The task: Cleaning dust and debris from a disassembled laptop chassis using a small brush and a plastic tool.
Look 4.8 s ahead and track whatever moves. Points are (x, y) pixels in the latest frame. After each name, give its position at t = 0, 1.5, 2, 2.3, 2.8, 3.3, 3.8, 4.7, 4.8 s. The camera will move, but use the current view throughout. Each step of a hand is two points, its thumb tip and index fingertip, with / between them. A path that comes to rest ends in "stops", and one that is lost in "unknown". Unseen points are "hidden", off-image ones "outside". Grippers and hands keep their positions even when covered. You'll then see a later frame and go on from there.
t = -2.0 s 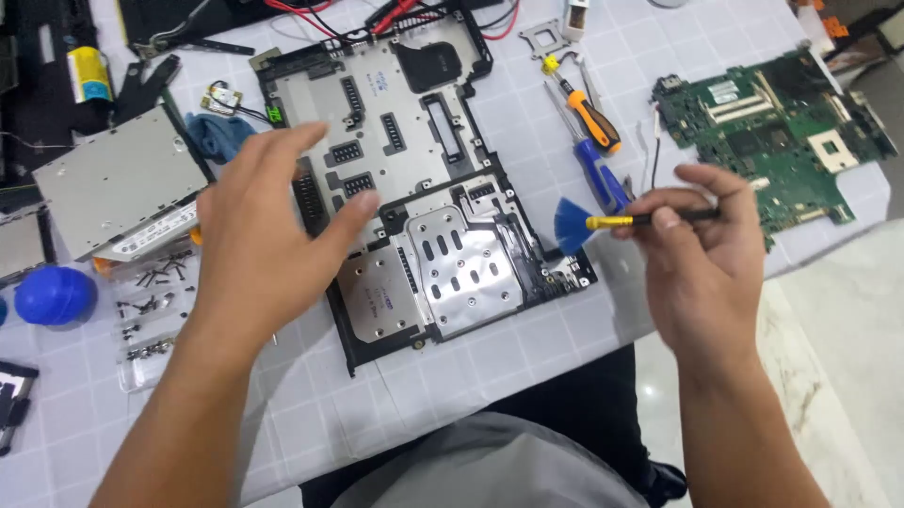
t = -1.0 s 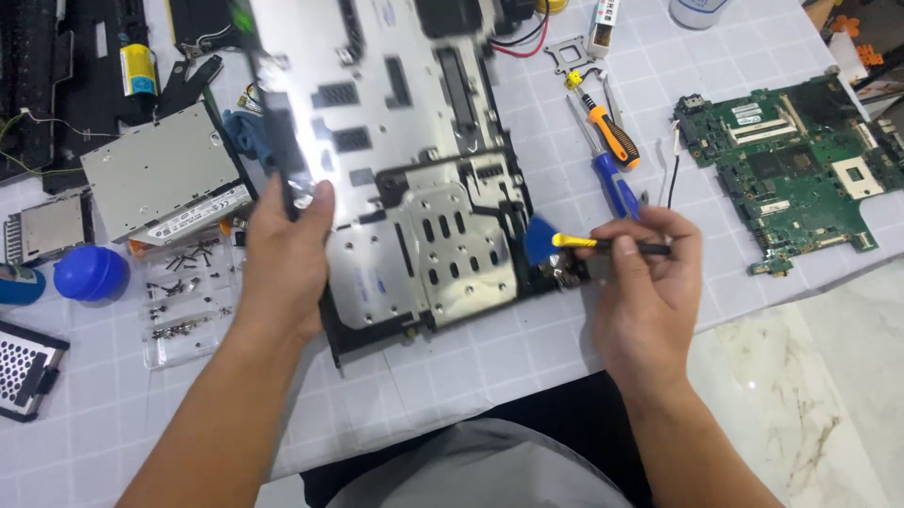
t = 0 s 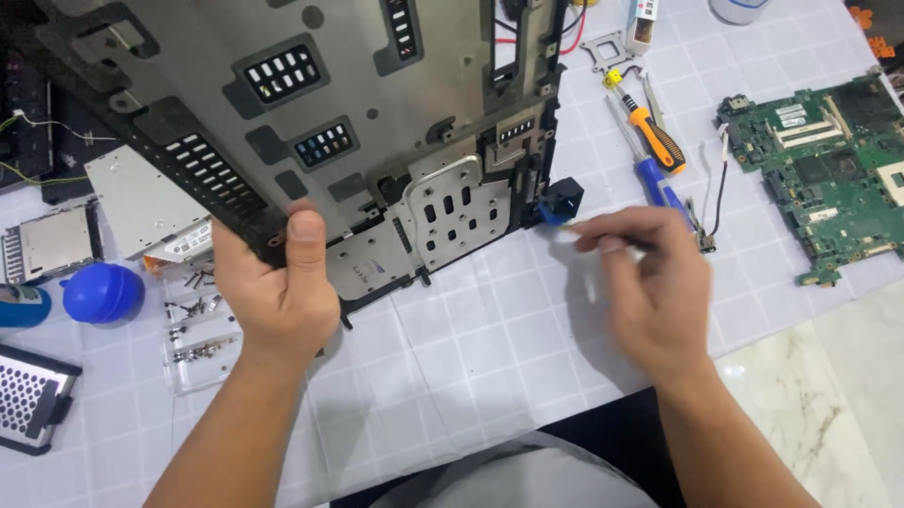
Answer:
black and silver laptop bottom chassis: (381, 113) (378, 110) (373, 110) (369, 106) (368, 105) (368, 107) (367, 105) (363, 95) (365, 95)
small blue-bristled brush with yellow and black handle: (588, 233) (575, 227) (609, 199) (602, 210) (597, 213) (608, 218) (602, 209) (571, 221) (585, 209)
left hand: (303, 216)/(298, 203) (311, 227)/(300, 211) (310, 227)/(303, 214) (307, 225)/(299, 210) (309, 225)/(300, 210) (315, 231)/(305, 215) (313, 230)/(301, 209) (308, 226)/(273, 184) (308, 226)/(274, 185)
right hand: (615, 238)/(595, 227) (599, 225)/(593, 225) (630, 208)/(620, 192) (613, 212)/(620, 223) (600, 222)/(614, 230) (615, 228)/(627, 237) (604, 217)/(621, 235) (575, 221)/(593, 229) (591, 215)/(607, 214)

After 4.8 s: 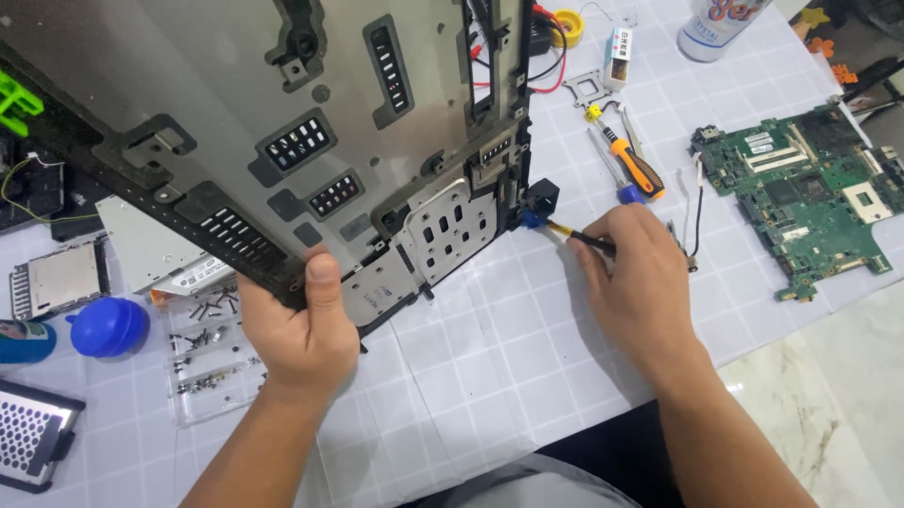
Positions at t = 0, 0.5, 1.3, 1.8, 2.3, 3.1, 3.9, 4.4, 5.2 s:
black and silver laptop bottom chassis: (370, 138) (370, 142) (370, 141) (368, 138) (373, 147) (357, 140) (363, 142) (353, 140) (341, 131)
small blue-bristled brush with yellow and black handle: (575, 236) (555, 248) (580, 227) (576, 234) (581, 223) (581, 234) (576, 234) (588, 226) (571, 254)
left hand: (317, 258)/(286, 221) (322, 259)/(299, 226) (322, 256)/(293, 221) (319, 257)/(294, 224) (329, 274)/(315, 251) (313, 273)/(306, 257) (320, 279)/(315, 265) (312, 277)/(307, 260) (295, 253)/(294, 241)
right hand: (580, 241)/(595, 240) (550, 251)/(569, 254) (584, 237)/(595, 231) (573, 243)/(593, 239) (581, 230)/(603, 228) (571, 240)/(602, 246) (564, 239)/(591, 244) (586, 230)/(607, 235) (564, 260)/(580, 256)

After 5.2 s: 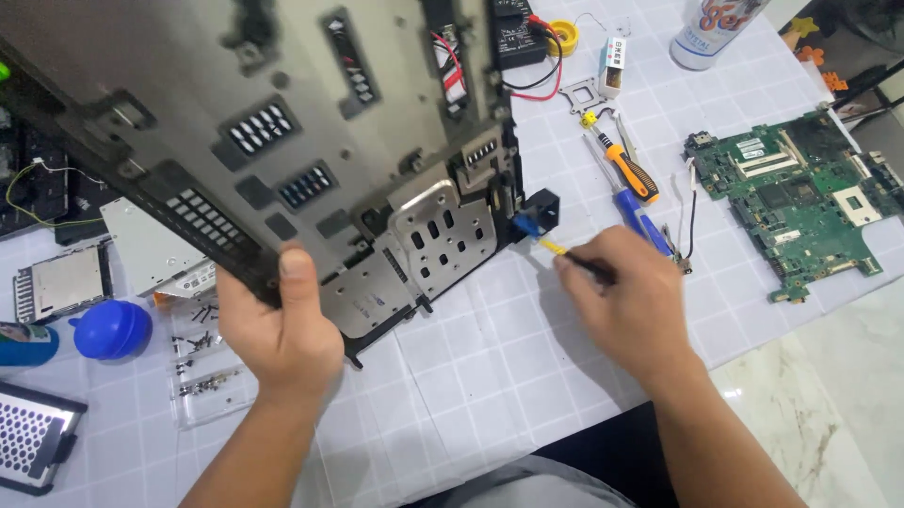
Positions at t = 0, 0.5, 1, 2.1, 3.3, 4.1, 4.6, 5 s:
black and silver laptop bottom chassis: (342, 134) (323, 128) (328, 134) (331, 130) (363, 148) (383, 151) (380, 150) (374, 149)
small blue-bristled brush with yellow and black handle: (566, 255) (693, 228) (587, 242) (572, 248) (463, 300) (474, 243) (457, 252) (490, 207)
left hand: (297, 252)/(296, 241) (268, 221)/(273, 222) (276, 223)/(272, 204) (274, 226)/(275, 206) (300, 241)/(312, 250) (314, 248)/(328, 249) (308, 244)/(324, 250) (306, 243)/(323, 253)
right hand: (560, 261)/(575, 257) (703, 235)/(700, 235) (595, 259)/(594, 247) (588, 255)/(583, 252) (479, 315)/(463, 301) (505, 263)/(480, 246) (486, 275)/(458, 254) (519, 217)/(494, 203)

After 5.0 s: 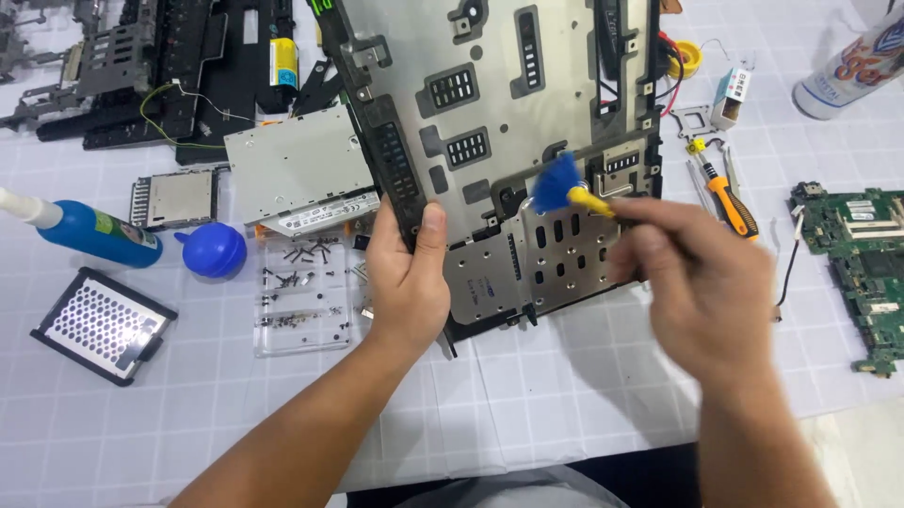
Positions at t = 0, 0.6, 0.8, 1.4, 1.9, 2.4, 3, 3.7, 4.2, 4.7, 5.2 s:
black and silver laptop bottom chassis: (520, 133) (509, 126) (514, 128) (516, 132) (494, 129) (479, 128) (450, 120) (446, 124) (447, 122) (461, 124) (471, 104)
small blue-bristled brush with yellow and black handle: (613, 212) (504, 293) (541, 259) (473, 314) (461, 303) (482, 306) (491, 328) (578, 292) (551, 304) (565, 299) (561, 311)
left hand: (434, 209)/(440, 221) (408, 207)/(429, 179) (411, 210)/(434, 217) (405, 208)/(426, 188) (385, 207)/(412, 216) (364, 201)/(374, 153) (350, 204)/(349, 156) (351, 200)/(374, 202) (345, 196)/(374, 198) (356, 200)/(378, 189) (368, 195)/(394, 164)
right hand: (642, 228)/(619, 208) (545, 319)/(499, 293) (572, 277)/(546, 257) (501, 323)/(468, 313) (496, 316)/(462, 301) (525, 320)/(483, 308) (512, 356)/(496, 332) (583, 302)/(589, 276) (554, 323)/(554, 313) (572, 314)/(569, 302) (566, 327)/(563, 317)

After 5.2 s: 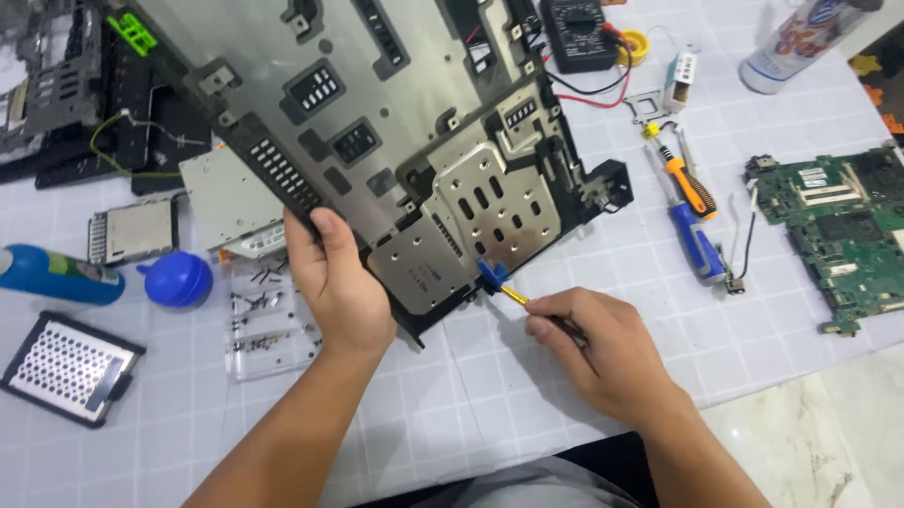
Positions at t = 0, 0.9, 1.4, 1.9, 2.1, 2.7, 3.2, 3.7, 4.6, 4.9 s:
black and silver laptop bottom chassis: (407, 110) (443, 112) (462, 133) (448, 128) (445, 128) (445, 121) (450, 121) (445, 113) (467, 119) (460, 115)
small blue-bristled brush with yellow and black handle: (528, 303) (597, 258) (643, 231) (623, 248) (611, 252) (624, 252) (637, 256) (656, 235) (642, 210) (652, 165)
left hand: (313, 210)/(338, 176) (336, 217)/(363, 201) (361, 241)/(374, 224) (346, 243)/(361, 221) (344, 244)/(360, 224) (342, 237)/(362, 228) (340, 226)/(369, 217) (352, 224)/(375, 220) (365, 209)/(389, 202) (356, 210)/(384, 219)
right hand: (535, 319)/(531, 309) (591, 269)/(589, 262) (649, 242)/(644, 233) (632, 256)/(630, 249) (613, 265)/(610, 256) (626, 270)/(624, 256) (647, 275)/(640, 264) (660, 256)/(657, 237) (648, 226)/(634, 216) (672, 180)/(653, 173)

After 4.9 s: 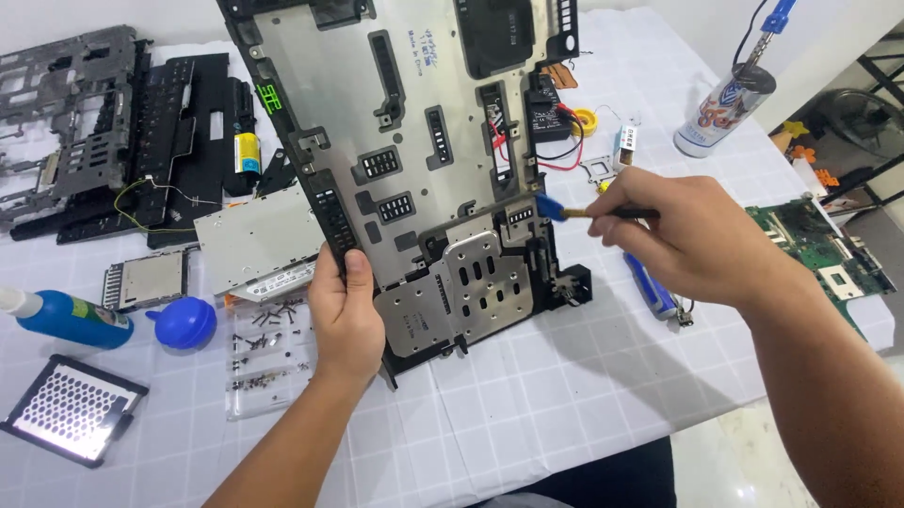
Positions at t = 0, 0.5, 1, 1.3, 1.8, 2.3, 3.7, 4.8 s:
black and silver laptop bottom chassis: (438, 176) (459, 189) (473, 195) (500, 210) (518, 230) (510, 229) (516, 248) (536, 255)
small blue-bristled brush with yellow and black handle: (590, 213) (581, 216) (589, 220) (467, 296) (459, 262) (452, 257) (474, 142) (500, 80)
left hand: (353, 252)/(375, 260) (371, 257)/(388, 229) (379, 259)/(398, 235) (399, 265)/(421, 244) (382, 266)/(399, 216) (355, 261)/(392, 206) (366, 258)/(403, 208) (433, 278)/(416, 214)
right hand: (606, 225)/(592, 219) (599, 229)/(595, 236) (612, 226)/(600, 238) (476, 303)/(470, 308) (476, 275)/(468, 276) (470, 265)/(467, 267) (486, 152)/(489, 157) (517, 83)/(509, 76)

